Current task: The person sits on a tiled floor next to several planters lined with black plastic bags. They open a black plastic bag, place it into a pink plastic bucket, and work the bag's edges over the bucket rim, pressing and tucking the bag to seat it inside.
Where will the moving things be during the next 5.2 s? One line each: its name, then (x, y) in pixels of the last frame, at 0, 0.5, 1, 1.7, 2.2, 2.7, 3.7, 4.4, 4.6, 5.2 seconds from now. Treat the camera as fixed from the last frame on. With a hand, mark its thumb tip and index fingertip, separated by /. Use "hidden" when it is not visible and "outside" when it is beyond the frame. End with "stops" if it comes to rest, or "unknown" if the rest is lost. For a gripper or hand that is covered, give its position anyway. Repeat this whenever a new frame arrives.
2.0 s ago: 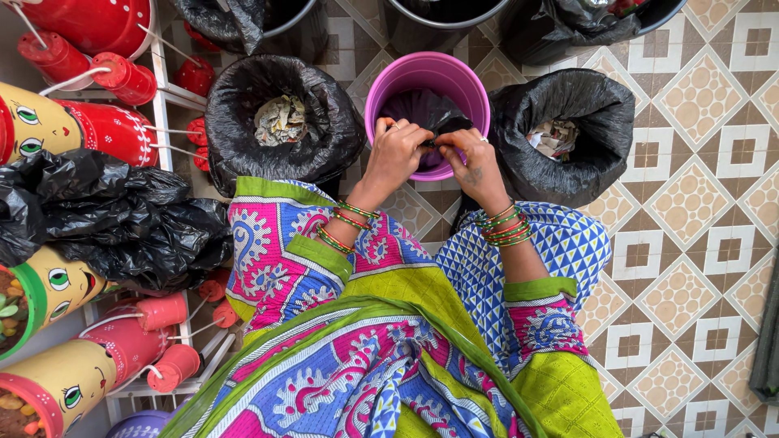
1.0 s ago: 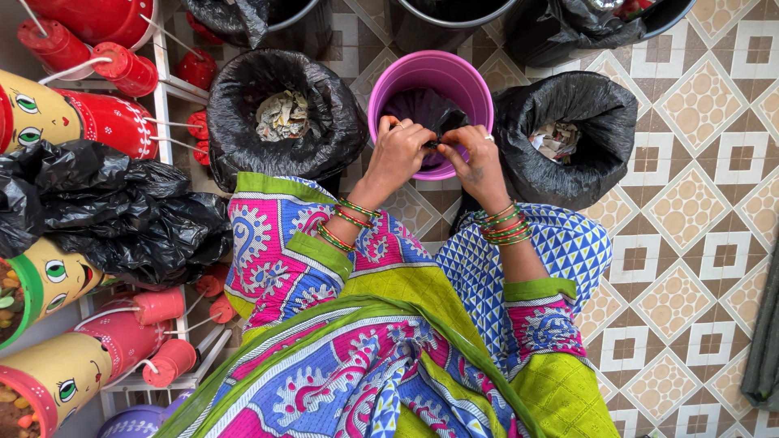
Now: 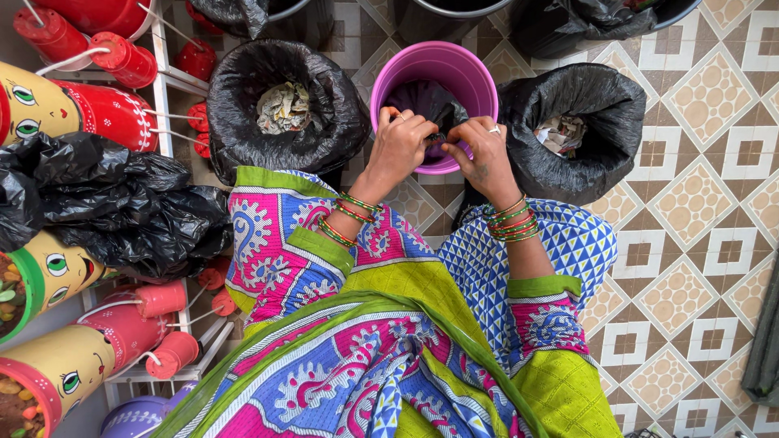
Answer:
right hand: (444, 149)/(453, 140) (445, 145)/(443, 136) (453, 151)/(463, 141) (462, 147)/(474, 129) (454, 142)/(451, 132) (447, 141)/(451, 124) (449, 143)/(450, 133) (446, 144)/(449, 131) (446, 146)/(452, 126) (453, 149)/(452, 139)

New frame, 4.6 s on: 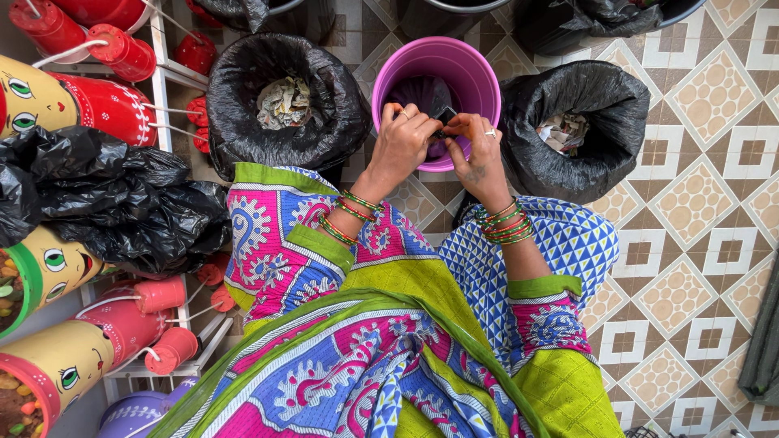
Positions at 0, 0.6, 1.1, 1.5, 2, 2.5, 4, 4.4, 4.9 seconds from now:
black plastic bag: (427, 105) (429, 105) (429, 106) (429, 105) (431, 106) (441, 115) (442, 106) stops
right hand: (448, 142)/(454, 122) (455, 144)/(455, 134) (452, 140)/(451, 130) (445, 139)/(443, 129) (457, 143)/(457, 131) (479, 123)/(486, 119) (452, 136)/(455, 128) (455, 132)/(461, 118) (463, 128)/(457, 118)

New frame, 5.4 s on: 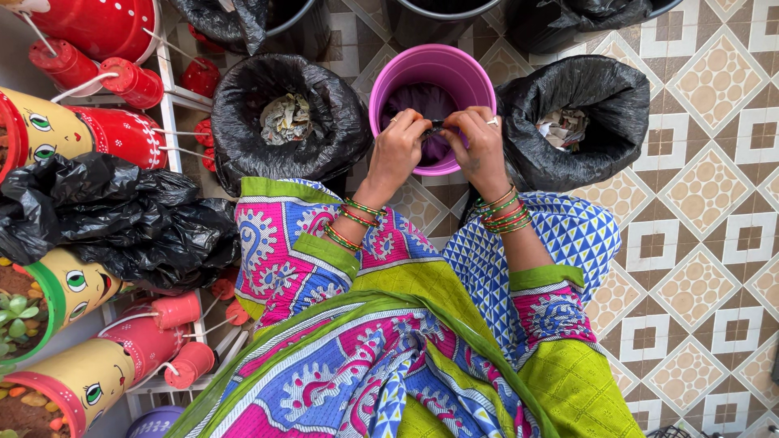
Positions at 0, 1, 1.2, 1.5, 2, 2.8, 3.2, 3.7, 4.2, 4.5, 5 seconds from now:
left hand: (420, 133)/(427, 125) (421, 136)/(427, 127) (427, 139)/(433, 132) (446, 147)/(446, 129) (447, 157)/(462, 118) (449, 151)/(450, 135) (445, 138)/(441, 142) (446, 139)/(445, 137) (444, 137)/(447, 139) (448, 141)/(446, 132) (440, 140)/(446, 141)
right hand: (444, 132)/(448, 124) (440, 138)/(447, 116) (433, 150)/(432, 122) (447, 142)/(441, 125) (433, 154)/(436, 141) (447, 139)/(447, 131) (446, 138)/(447, 126) (453, 130)/(449, 124) (449, 137)/(440, 129) (454, 125)/(455, 119) (444, 143)/(435, 126)

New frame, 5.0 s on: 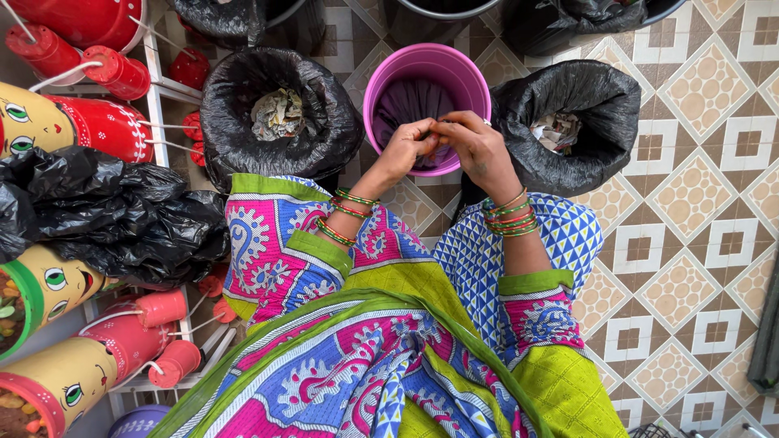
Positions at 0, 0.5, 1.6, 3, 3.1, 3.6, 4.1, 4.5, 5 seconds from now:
left hand: (438, 136)/(444, 138) (441, 133)/(443, 130) (451, 140)/(450, 126) (447, 151)/(445, 146) (444, 148)/(443, 144) (433, 139)/(429, 145) (440, 148)/(432, 151) (439, 150)/(436, 147) (439, 154)/(441, 143)
right hand: (444, 140)/(436, 122) (445, 127)/(449, 116) (457, 125)/(462, 120) (452, 132)/(447, 130) (454, 131)/(447, 127) (447, 146)/(421, 122) (448, 137)/(441, 127) (448, 145)/(446, 131) (444, 149)/(436, 142)

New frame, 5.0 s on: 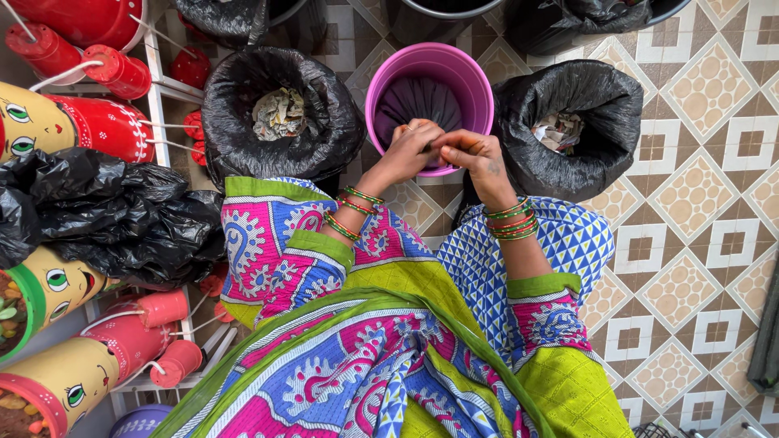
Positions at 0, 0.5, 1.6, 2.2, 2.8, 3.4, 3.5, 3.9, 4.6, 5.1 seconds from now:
right hand: (445, 149)/(437, 143) (444, 150)/(431, 114) (446, 142)/(449, 129) (446, 141)/(438, 121) (460, 138)/(442, 111) (449, 134)/(451, 123) (455, 131)/(452, 125) (453, 147)/(436, 122) (452, 139)/(459, 111) (456, 137)/(448, 118)

